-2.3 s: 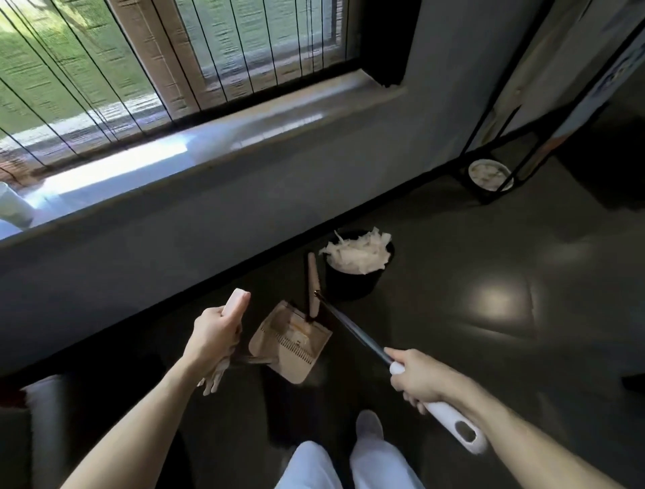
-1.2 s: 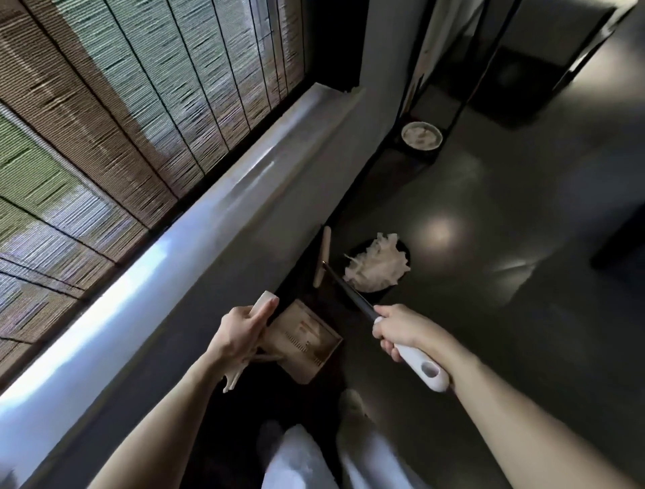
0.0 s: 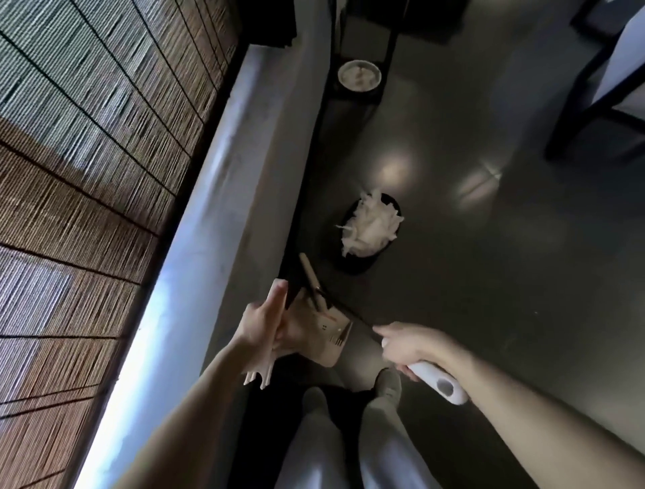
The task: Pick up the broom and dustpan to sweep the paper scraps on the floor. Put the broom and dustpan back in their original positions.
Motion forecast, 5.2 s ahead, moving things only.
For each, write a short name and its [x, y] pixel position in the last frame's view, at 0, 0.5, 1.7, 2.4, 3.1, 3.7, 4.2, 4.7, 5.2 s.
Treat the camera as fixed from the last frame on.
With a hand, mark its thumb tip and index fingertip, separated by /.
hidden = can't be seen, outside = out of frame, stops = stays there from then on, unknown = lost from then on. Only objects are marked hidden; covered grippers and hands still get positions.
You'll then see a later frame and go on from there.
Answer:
broom with metal shaft and white grip: [363, 325] [364, 295] [374, 308] [365, 311] [382, 329] [361, 297] [354, 347] [463, 346] outside
long-handled beige dustpan: [312, 331] [326, 333] [334, 342] [327, 341] [322, 359] [319, 365] [299, 355] [381, 402] outside
left hand: [283, 279]/[269, 320] [290, 285]/[280, 335] [290, 295]/[274, 332] [298, 297]/[298, 277] [294, 314]/[294, 297] [273, 314]/[273, 304] [260, 309]/[259, 292] [342, 372]/[341, 359] outside
right hand: [398, 355]/[373, 327] [385, 337]/[373, 307] [404, 347]/[378, 314] [391, 355]/[370, 317] [412, 380]/[390, 333] [384, 332]/[370, 297] [391, 388]/[370, 351] [524, 389]/[476, 338] outside

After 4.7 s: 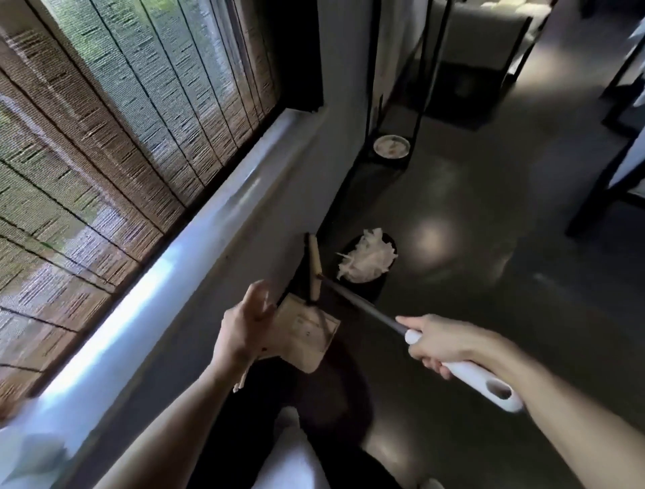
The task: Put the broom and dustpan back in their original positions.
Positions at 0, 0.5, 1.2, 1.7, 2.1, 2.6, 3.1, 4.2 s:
broom with metal shaft and white grip: [375, 313] [495, 316] [592, 303] [599, 317] [608, 321] [604, 341] [615, 337] [605, 338]
long-handled beige dustpan: [296, 334] [392, 431] [507, 280] [484, 276] [525, 288] [540, 294] [553, 328] [587, 311]
left hand: [272, 304]/[271, 290] [340, 290]/[353, 279] [535, 341]/[580, 305] [485, 384]/[533, 383] [520, 347]/[545, 339] [546, 355]/[563, 308] [566, 320]/[569, 274] [603, 304]/[590, 246]
right hand: [413, 350]/[391, 313] [560, 364]/[509, 308] outside/[608, 307] [644, 379]/[610, 323] outside/[620, 326] outside/[611, 343] outside/[620, 338] outside/[609, 335]

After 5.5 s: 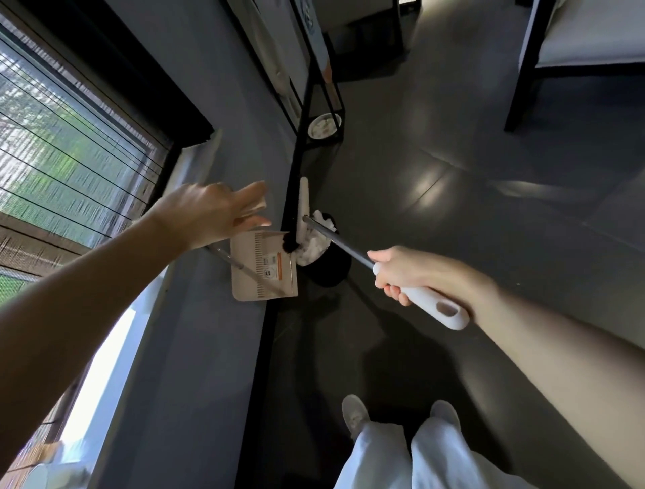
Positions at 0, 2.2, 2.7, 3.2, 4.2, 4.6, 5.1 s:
broom with metal shaft and white grip: [351, 249] [215, 237] [211, 272] [200, 262] [191, 271] [196, 270] [186, 264]
long-handled beige dustpan: [258, 266] hidden [193, 285] [198, 281] [178, 284] [175, 286] [165, 286]
right hand: [381, 281]/[362, 255] [187, 197]/[185, 192] [200, 257]/[198, 255] [181, 250]/[185, 242] [170, 259]/[168, 252] [175, 257]/[173, 247] [171, 256]/[164, 249]

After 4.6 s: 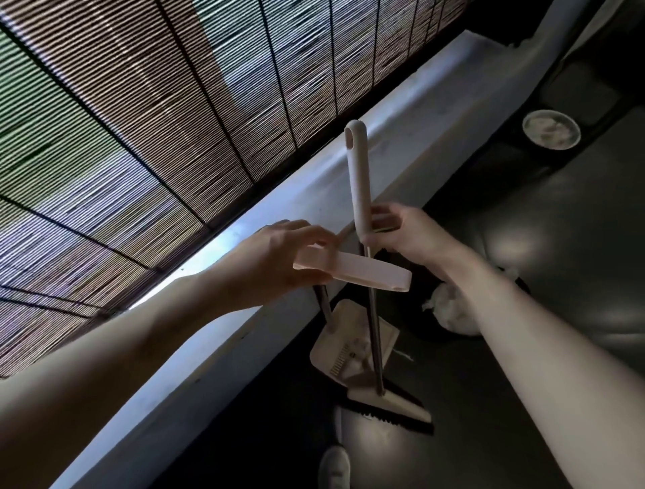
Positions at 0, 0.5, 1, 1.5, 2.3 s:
broom with metal shaft and white grip: [371, 294] [368, 274] [364, 285] [366, 287] [362, 270]
left hand: [329, 274]/[338, 240] [325, 264]/[339, 257] [331, 269]/[337, 248] [332, 267]/[349, 245] [333, 270]/[347, 246]
right hand: [355, 239]/[359, 212] [349, 231]/[350, 212] [342, 236]/[354, 221] [338, 239]/[346, 224] [326, 246]/[336, 226]

